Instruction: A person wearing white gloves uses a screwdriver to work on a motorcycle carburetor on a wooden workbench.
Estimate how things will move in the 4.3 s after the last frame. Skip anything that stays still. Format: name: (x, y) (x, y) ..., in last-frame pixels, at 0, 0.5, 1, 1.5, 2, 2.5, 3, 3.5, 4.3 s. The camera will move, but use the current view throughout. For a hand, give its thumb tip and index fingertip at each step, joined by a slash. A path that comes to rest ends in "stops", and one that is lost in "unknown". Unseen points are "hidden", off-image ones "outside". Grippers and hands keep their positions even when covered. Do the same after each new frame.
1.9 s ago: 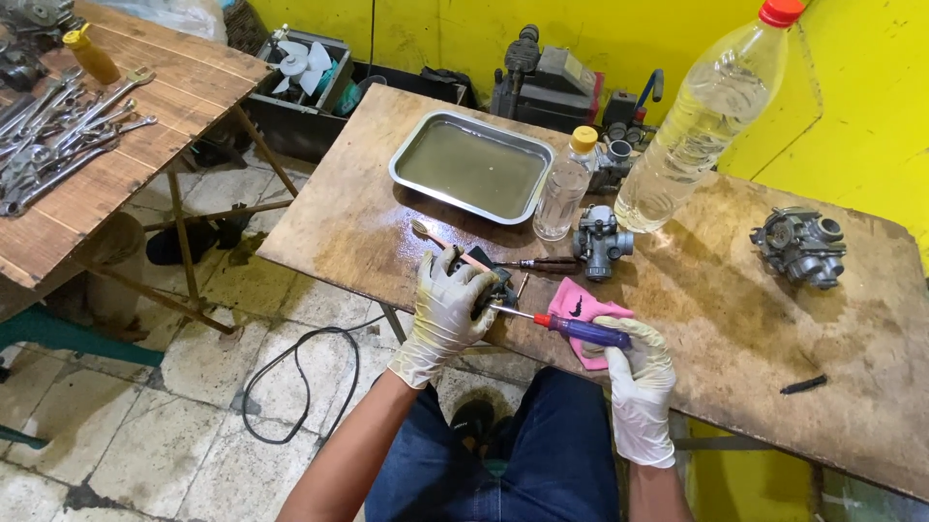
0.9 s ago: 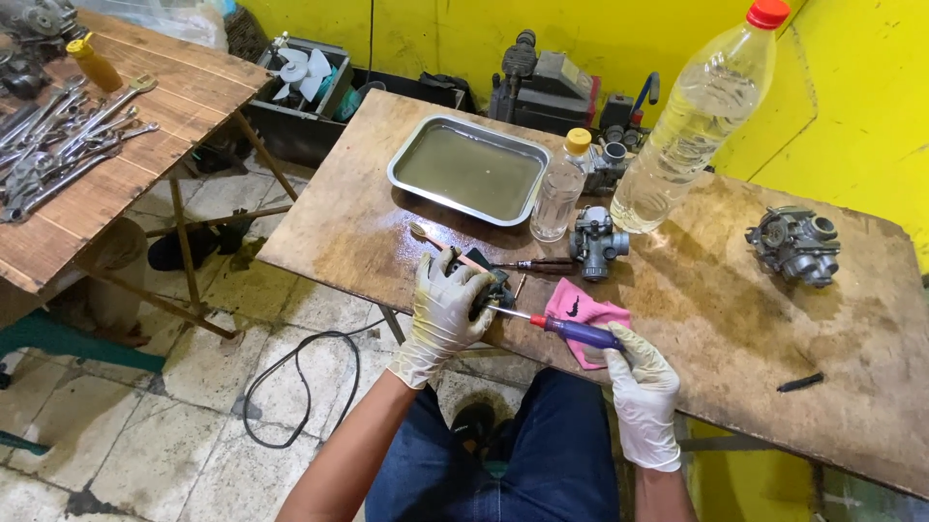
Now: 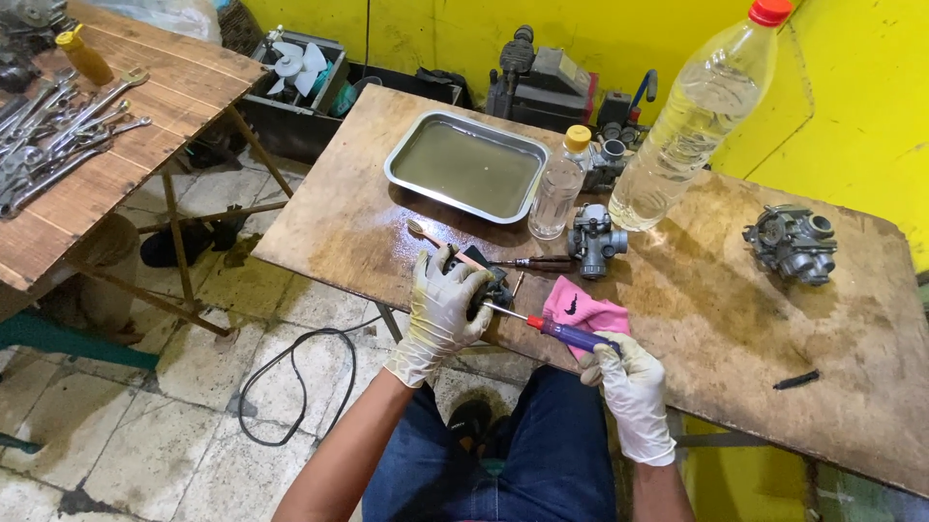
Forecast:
right hand: (599, 345)/(594, 336) (595, 345)/(598, 326) (588, 346)/(593, 334) (584, 346)/(586, 335) (576, 347)/(586, 330) (576, 354)/(590, 332) (578, 350)/(584, 339) (578, 346)/(583, 340) (570, 351)/(577, 337)

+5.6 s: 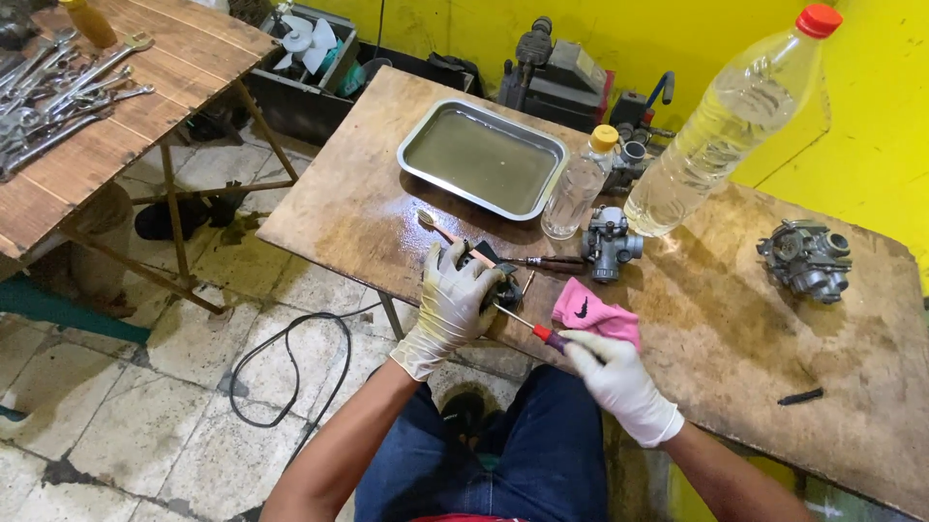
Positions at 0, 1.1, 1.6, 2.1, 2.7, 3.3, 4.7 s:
purple and red handled screwdriver: (555, 341) (554, 346) (551, 346) (543, 354) (538, 360) (670, 306) (653, 303)
left hand: (492, 301)/(499, 277) (503, 295)/(499, 272) (503, 298)/(504, 271) (491, 301)/(500, 274) (491, 297)/(498, 281) (497, 303)/(496, 281) (490, 305)/(450, 238)
right hand: (563, 346)/(557, 340) (567, 370)/(567, 343) (568, 360)/(563, 339) (547, 370)/(546, 341) (541, 379)/(542, 346) (659, 336)/(678, 303) (480, 326)/(493, 275)

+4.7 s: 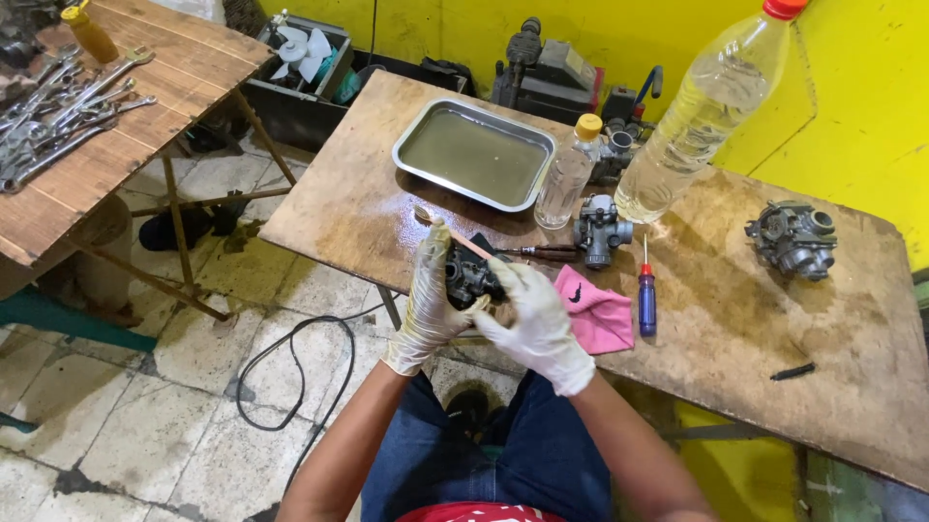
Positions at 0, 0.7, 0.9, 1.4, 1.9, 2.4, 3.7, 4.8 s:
left hand: (488, 291)/(447, 226) (394, 237)/(452, 233) (407, 245)/(443, 239) (461, 287)/(449, 226) (470, 299)/(439, 200) (479, 308)/(486, 198) (478, 325)/(480, 253) (465, 306)/(496, 254)
right hand: (478, 311)/(490, 260) (462, 310)/(471, 229) (463, 313)/(467, 239) (459, 304)/(475, 252) (461, 303)/(479, 257) (483, 296)/(492, 262) (459, 331)/(474, 294) (660, 319)/(674, 298)

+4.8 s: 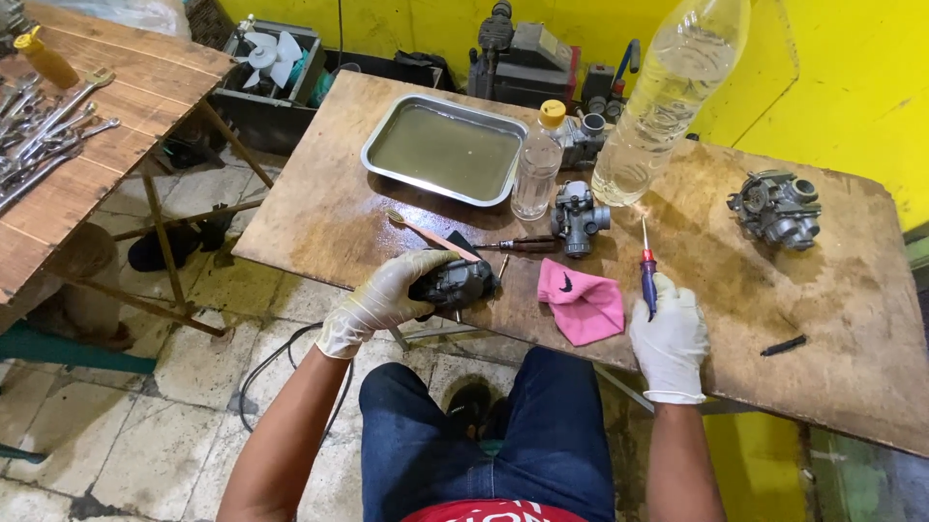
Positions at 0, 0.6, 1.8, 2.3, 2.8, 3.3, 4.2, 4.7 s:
purple and red handled screwdriver: (647, 273) (552, 309) (530, 281) stops
right hand: (644, 304)/(658, 281) (591, 332)/(579, 306) (553, 285)/(547, 265) (541, 296)/(558, 269) (548, 279)/(565, 269) (550, 281)/(563, 271) (573, 286)/(577, 253) (589, 287)/(595, 266)

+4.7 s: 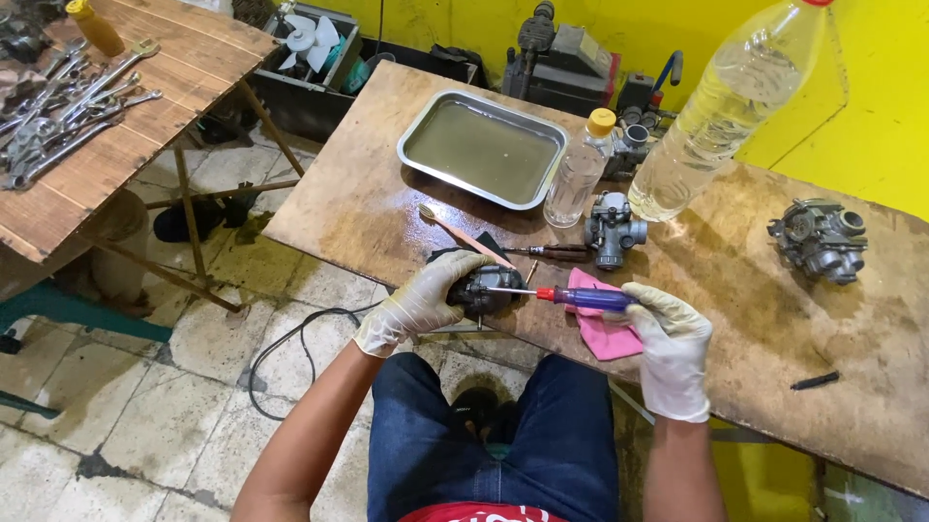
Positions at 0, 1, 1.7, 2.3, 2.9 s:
right hand: (625, 304)/(633, 282) (602, 308)/(604, 282) (590, 306)/(600, 291) (587, 302)/(593, 292) (586, 300)/(593, 286)

